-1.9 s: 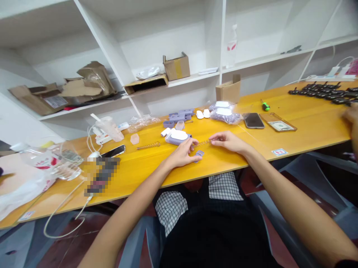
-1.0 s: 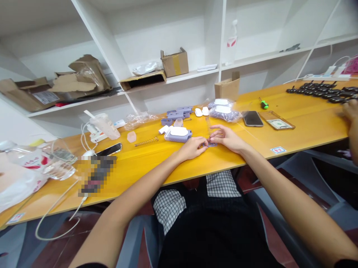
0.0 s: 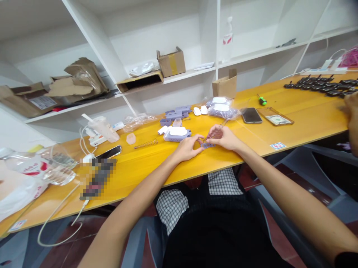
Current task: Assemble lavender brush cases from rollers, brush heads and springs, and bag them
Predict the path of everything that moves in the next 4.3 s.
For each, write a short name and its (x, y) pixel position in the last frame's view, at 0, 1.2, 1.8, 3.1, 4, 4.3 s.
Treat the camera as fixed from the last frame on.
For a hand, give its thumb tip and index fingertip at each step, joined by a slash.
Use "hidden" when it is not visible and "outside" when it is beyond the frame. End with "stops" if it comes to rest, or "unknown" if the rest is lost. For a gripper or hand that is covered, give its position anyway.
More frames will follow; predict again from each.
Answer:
metal coil spring: (220, 128) (220, 129) (220, 131) (220, 132) (213, 133) (211, 134)

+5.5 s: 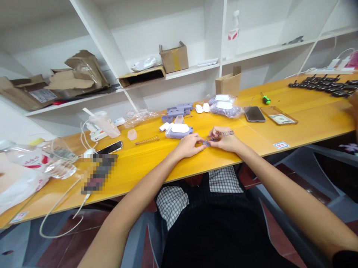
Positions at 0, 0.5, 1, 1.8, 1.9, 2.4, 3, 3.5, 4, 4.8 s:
metal coil spring: (222, 134) (222, 134) (219, 135) (220, 134) (220, 133) (219, 131) (217, 130) (214, 127) (219, 129) (215, 130)
right hand: (208, 143)/(217, 138) (209, 144)/(217, 139) (213, 146)/(215, 141) (208, 146)/(216, 140) (207, 146)/(215, 140) (205, 147)/(216, 139) (211, 143)/(211, 140) (207, 142)/(209, 137) (208, 140)/(215, 139) (208, 142)/(210, 139)

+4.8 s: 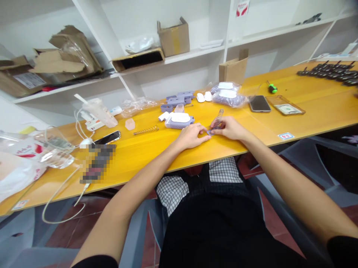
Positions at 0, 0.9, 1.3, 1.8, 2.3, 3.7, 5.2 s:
metal coil spring: (217, 120) (216, 121) (220, 120) (217, 121) (221, 117) (228, 124) (218, 124)
left hand: (210, 138)/(207, 133) (209, 137)/(205, 138) (210, 136)/(206, 137) (209, 137)/(203, 138) (210, 138)/(203, 140) (210, 140)/(208, 137) (209, 140)/(207, 139)
right hand: (210, 132)/(211, 129) (210, 134)/(212, 130) (211, 134)/(211, 130) (211, 136)/(211, 131) (206, 134)/(217, 131) (216, 139)/(214, 135) (215, 138)/(211, 137)

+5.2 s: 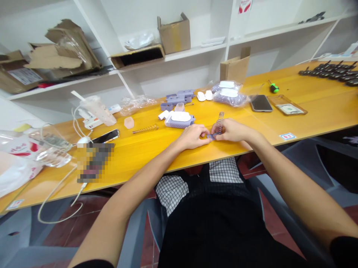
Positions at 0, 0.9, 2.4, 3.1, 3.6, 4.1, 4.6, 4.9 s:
metal coil spring: (219, 123) (222, 124) (223, 124) (231, 126) (231, 127) (230, 128) (215, 133) (214, 136)
small flat lavender plate: (211, 137) (211, 136) (214, 135) (213, 129) (212, 129) (212, 130) (213, 127) (214, 125)
left hand: (210, 140)/(208, 138) (211, 140)/(209, 138) (214, 139)/(212, 136) (213, 134)/(213, 134) (213, 134)/(212, 135) (212, 134)/(212, 134) (209, 129)/(208, 132) (209, 127)/(207, 131)
right hand: (216, 138)/(212, 136) (214, 138)/(215, 135) (218, 137)/(219, 134) (217, 131)/(219, 129) (216, 131)/(218, 129) (213, 134)/(215, 130) (212, 138)/(210, 128) (216, 132)/(212, 124)

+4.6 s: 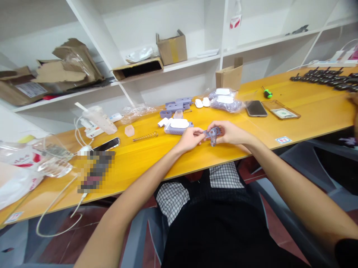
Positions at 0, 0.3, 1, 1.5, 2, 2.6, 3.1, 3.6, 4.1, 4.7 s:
metal coil spring: (213, 138) (213, 142) (211, 144) (219, 146) (213, 143) (224, 146) (215, 148) (213, 146) (204, 132) (198, 119)
small flat lavender plate: (211, 133) (212, 131) (211, 133) (211, 136) (209, 135) (209, 135) (207, 134) (208, 136) (206, 131) (204, 130)
left hand: (207, 135)/(207, 138) (208, 133)/(206, 137) (208, 134)/(206, 138) (208, 137)/(206, 139) (206, 136)/(206, 138) (209, 138)/(207, 140) (207, 137)/(204, 140) (206, 136)/(203, 140) (203, 132)/(203, 125) (200, 129)/(201, 126)
right hand: (211, 144)/(208, 134) (214, 138)/(210, 130) (214, 136)/(211, 132) (213, 138)/(213, 135) (209, 136)/(212, 135) (209, 136)/(209, 135) (209, 137)/(206, 136) (208, 136)/(206, 135) (208, 130)/(207, 127) (208, 135)/(205, 128)

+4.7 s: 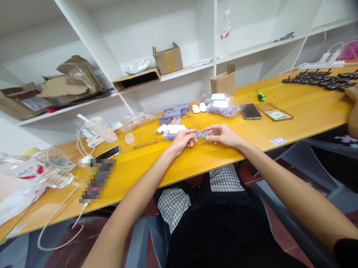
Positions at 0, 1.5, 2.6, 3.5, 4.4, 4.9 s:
metal coil spring: (195, 124) (203, 123) (194, 142) stops
small flat lavender plate: (201, 135) (202, 136) (194, 148) stops
left hand: (197, 134)/(198, 131) (199, 135)/(196, 134) (190, 144)/(185, 151) (181, 153)/(180, 145) (182, 153)/(181, 143) (162, 119)/(164, 116)
right hand: (205, 139)/(202, 133) (204, 139)/(203, 137) (201, 148)/(198, 148) (205, 143)/(202, 134) stops

